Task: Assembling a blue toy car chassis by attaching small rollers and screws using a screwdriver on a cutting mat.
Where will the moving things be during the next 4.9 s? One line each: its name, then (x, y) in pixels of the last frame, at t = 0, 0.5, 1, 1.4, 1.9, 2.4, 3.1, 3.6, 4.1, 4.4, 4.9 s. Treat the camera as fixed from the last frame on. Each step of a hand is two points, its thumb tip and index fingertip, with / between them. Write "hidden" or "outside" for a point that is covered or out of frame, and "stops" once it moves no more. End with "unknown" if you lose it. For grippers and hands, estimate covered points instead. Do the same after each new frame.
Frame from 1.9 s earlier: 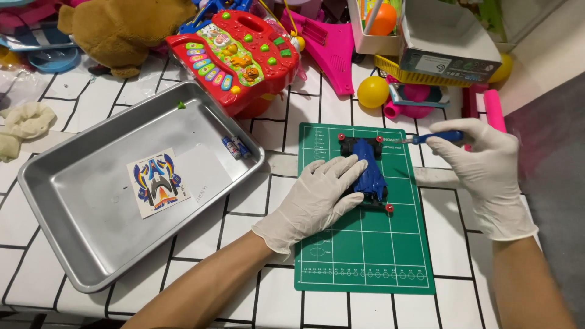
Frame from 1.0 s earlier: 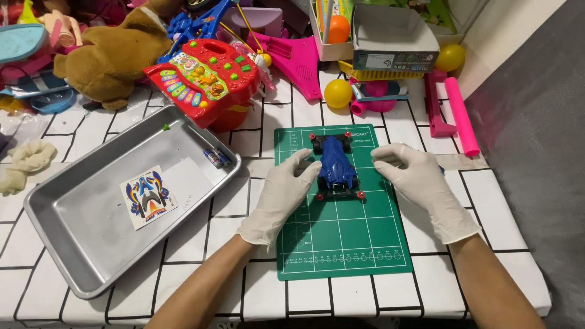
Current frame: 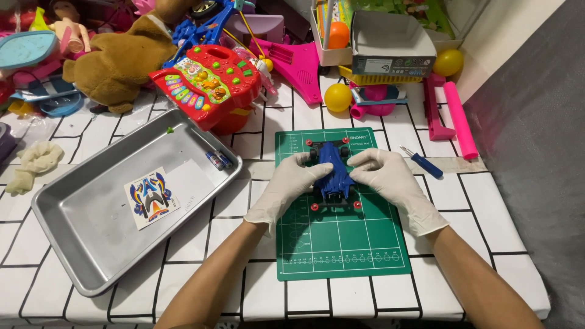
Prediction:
blue toy car: (332, 174) (328, 174) (322, 168) (317, 171) (314, 169) (283, 138) (343, 182) (339, 184) (333, 189) stops
open gray cardboard box: (391, 44) (391, 44) (391, 44) (387, 45) (399, 60) (372, 169) (332, 198) stops
left hand: (336, 168)/(315, 158) (337, 172)/(317, 163) (319, 161)/(312, 157) (323, 165)/(317, 157) (319, 162)/(309, 153) (282, 131)/(282, 116) (354, 176)/(311, 134) (349, 184)/(310, 143) (267, 166)/(243, 170) (162, 207)/(141, 180) (136, 187)/(129, 176)
right hand: (352, 176)/(348, 159) (344, 176)/(345, 159) (418, 91)/(432, 47) (414, 79)/(416, 59) (437, 111)/(437, 96) (408, 239)/(410, 231) (367, 256)/(365, 250) stops

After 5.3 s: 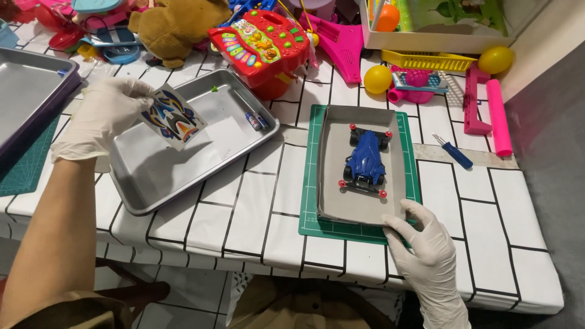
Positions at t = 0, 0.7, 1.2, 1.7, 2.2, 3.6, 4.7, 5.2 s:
open gray cardboard box: (361, 165) (361, 165) (361, 165) (361, 165) (361, 165) (361, 165) (364, 167) (370, 173)
sticker sheet with blue and orange decals: (172, 117) (161, 144) stops
sticker sheet with black striped decals: (222, 139) (222, 139) (228, 135) (213, 142) (206, 137) (361, 207) stops
left hand: (151, 102)/(154, 97) (223, 157)/(221, 134) (226, 156)/(218, 110) (196, 129)/(194, 126) (178, 132)/(189, 134) (357, 199)/(350, 186) (333, 152)/(329, 136) (330, 148)/(326, 119)
right hand: (387, 224)/(387, 216) (387, 225)/(387, 217) (388, 224)/(387, 217) (388, 226)/(387, 217) (388, 225)/(386, 218) (390, 227)/(389, 218) (388, 228)/(388, 222) (393, 245)/(405, 220)

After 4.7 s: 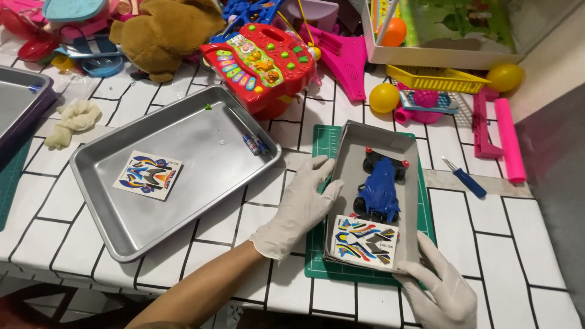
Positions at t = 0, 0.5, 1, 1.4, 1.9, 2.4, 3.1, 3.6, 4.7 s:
blue toy car: (379, 187) (379, 187) (379, 187) (379, 187) (381, 184) (387, 174) outside hidden hidden
open gray cardboard box: (373, 199) (376, 201) (371, 203) (370, 193) (376, 187) (381, 182) outside hidden hidden
sticker sheet with black striped decals: (365, 242) (365, 242) (365, 242) (365, 242) (368, 233) (372, 227) outside hidden hidden
left hand: (338, 183)/(333, 163) (336, 180)/(330, 145) (338, 159)/(329, 143) (343, 169)/(332, 144) (368, 239)/(340, 183) (361, 245)/(339, 177) outside unknown
right hand: (400, 267)/(400, 263) (399, 274)/(409, 244) (401, 291)/(392, 276) (396, 282)/(396, 262) (392, 268)/(401, 256) (401, 263)/(399, 252) outside unknown

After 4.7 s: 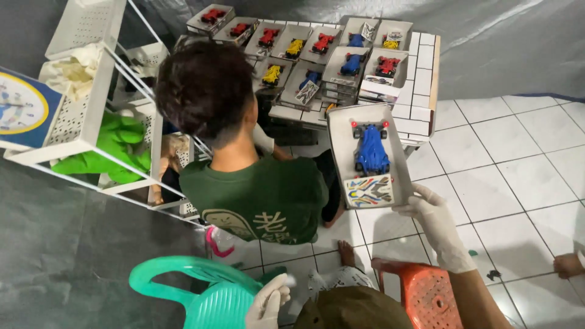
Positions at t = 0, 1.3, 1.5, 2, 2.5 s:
blue toy car: (371, 149) (382, 57) stops
open gray cardboard box: (369, 156) (377, 61) stops
sticker sheet with black striped decals: (369, 190) (370, 70) stops
left hand: (276, 288)/(282, 276) (301, 228)/(302, 222) (303, 225)/(299, 221) (283, 248)/(282, 240) (240, 277)/(236, 260)
right hand: (410, 200)/(405, 185) (389, 74)/(391, 76) (390, 75)/(390, 78) (402, 79)/(403, 77) (348, 167)/(336, 154)

